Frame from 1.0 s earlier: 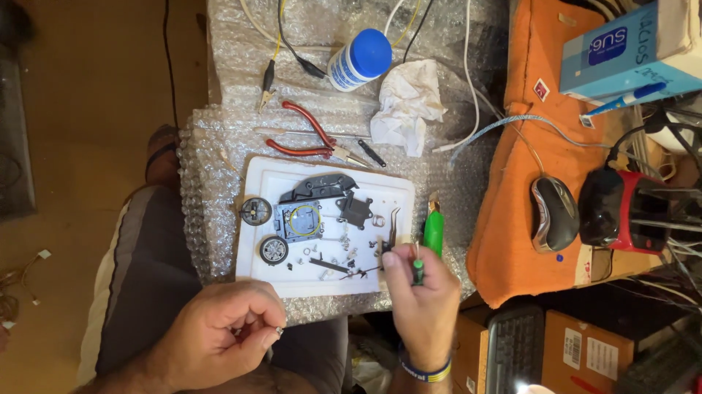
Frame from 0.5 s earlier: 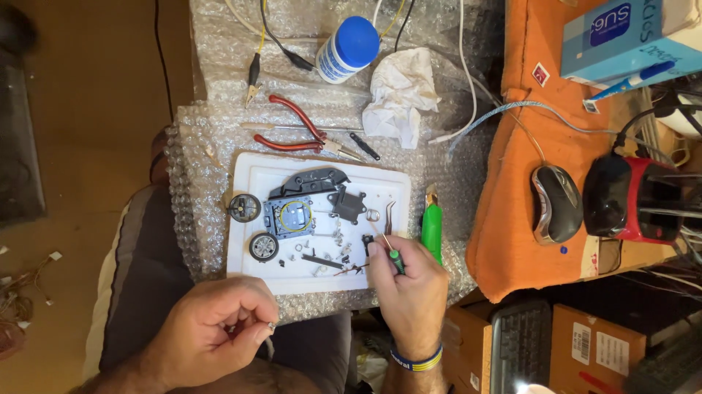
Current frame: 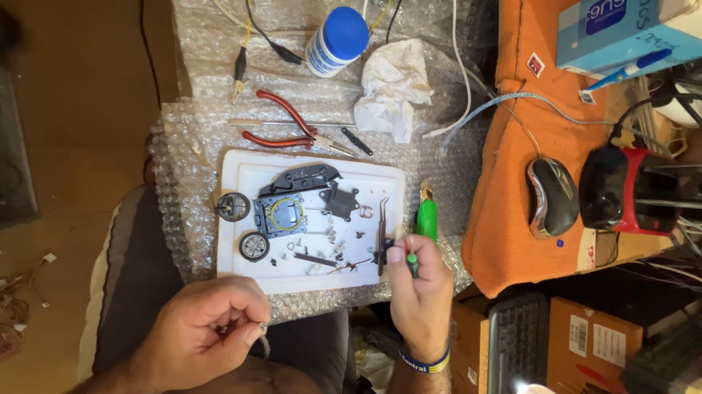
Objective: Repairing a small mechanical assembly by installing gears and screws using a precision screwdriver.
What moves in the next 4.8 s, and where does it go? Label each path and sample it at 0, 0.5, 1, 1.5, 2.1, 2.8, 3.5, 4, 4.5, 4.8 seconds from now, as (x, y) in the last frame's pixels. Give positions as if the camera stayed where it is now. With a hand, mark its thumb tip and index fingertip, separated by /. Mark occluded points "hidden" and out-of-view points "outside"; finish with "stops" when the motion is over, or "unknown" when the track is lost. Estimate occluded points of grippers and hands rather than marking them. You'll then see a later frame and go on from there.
green precision screwdriver: (412, 260) (422, 277) (377, 266) (404, 279) (338, 323) (371, 318) (398, 281) (423, 277) (416, 270) (413, 273)
curved metal tweezers: (382, 232) (382, 232) (382, 232) (382, 232) (382, 232) (382, 232) (378, 237) (412, 233) (404, 239) (407, 237)
small dark rectangular plate: (387, 246) (401, 261) (376, 253) (353, 246) stops
left hand: (258, 324)/(261, 324) (257, 325)/(260, 322) (259, 321)/(260, 323) (256, 323)/(256, 328) (277, 323)/(284, 323) (286, 322)/(285, 321) (285, 333)/(288, 324) (283, 330)/(284, 328) (284, 331)/(284, 326) (280, 327)/(286, 320)
right hand: (396, 251)/(394, 255) (407, 270)/(408, 268) (363, 257)/(365, 254) (384, 264)/(388, 254) (298, 331)/(295, 317) (339, 299)/(350, 290) (376, 278)/(388, 276) (410, 270)/(413, 270) (406, 267)/(412, 268) (401, 267)/(408, 269)

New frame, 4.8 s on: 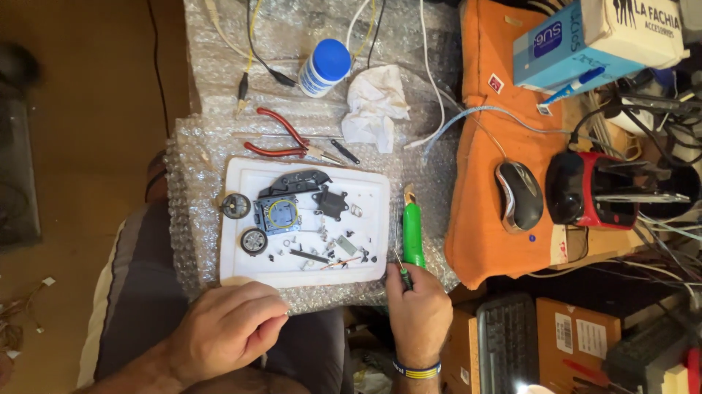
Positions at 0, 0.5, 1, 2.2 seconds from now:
green precision screwdriver: (404, 274) (420, 292) (345, 318) (361, 314)
left hand: (280, 313)/(285, 306) (279, 308)/(282, 305) (291, 337)/(297, 335) (260, 256)/(250, 243)
right hand: (392, 268)/(399, 270) (400, 282)/(402, 282) (308, 340)/(308, 330) (326, 324)/(328, 319)

